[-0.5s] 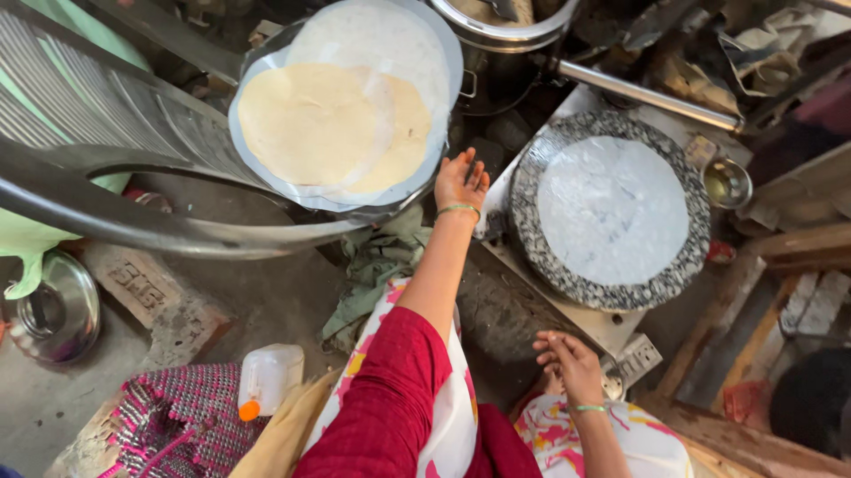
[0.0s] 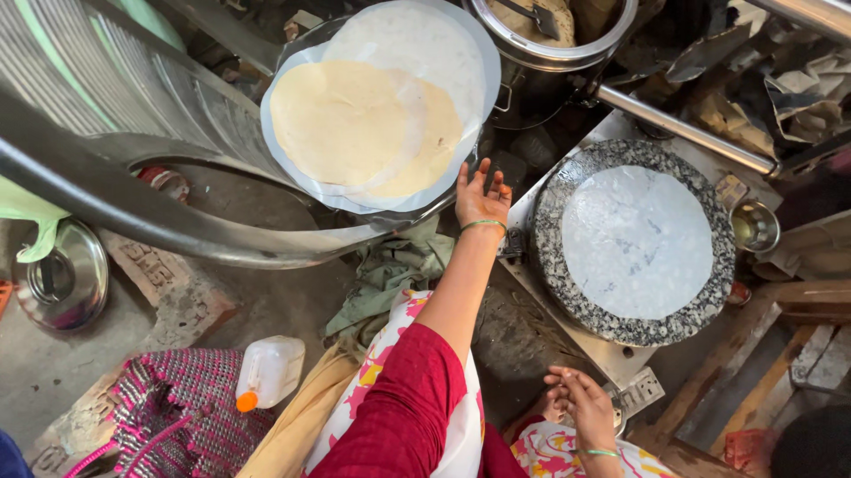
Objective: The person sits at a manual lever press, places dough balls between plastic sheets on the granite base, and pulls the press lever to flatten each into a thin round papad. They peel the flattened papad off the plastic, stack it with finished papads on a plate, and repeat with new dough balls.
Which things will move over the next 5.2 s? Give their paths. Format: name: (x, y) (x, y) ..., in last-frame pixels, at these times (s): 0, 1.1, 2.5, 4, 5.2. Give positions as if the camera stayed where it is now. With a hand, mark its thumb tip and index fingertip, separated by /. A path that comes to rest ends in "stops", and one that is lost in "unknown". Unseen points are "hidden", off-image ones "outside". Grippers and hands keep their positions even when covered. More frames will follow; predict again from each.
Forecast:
round papad in white plastic sheets: (419, 60) (419, 60) (443, 62) (487, 47) outside
left hand: (474, 171)/(464, 162) (446, 157)/(438, 152) (439, 168)/(425, 153) (440, 169)/(429, 162) (553, 249)/(550, 246)
right hand: (570, 375)/(555, 370) (531, 221)/(530, 221) (457, 94)/(452, 102) (531, 15)/outside outside

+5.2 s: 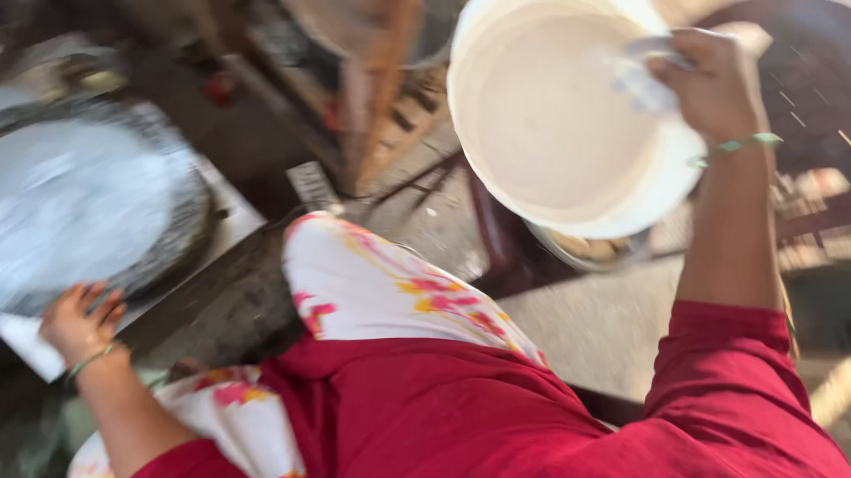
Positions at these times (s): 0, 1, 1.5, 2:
round papad in white plastic sheets: (569, 117) (591, 144) (585, 152) (570, 151)
left hand: (71, 282)/(74, 281) (617, 158)/(560, 145) (548, 160)/(561, 162) (544, 164)/(557, 160)
right hand: (642, 69)/(643, 59) (627, 130)/(606, 121) (633, 147)/(622, 126) (608, 171)/(611, 133)

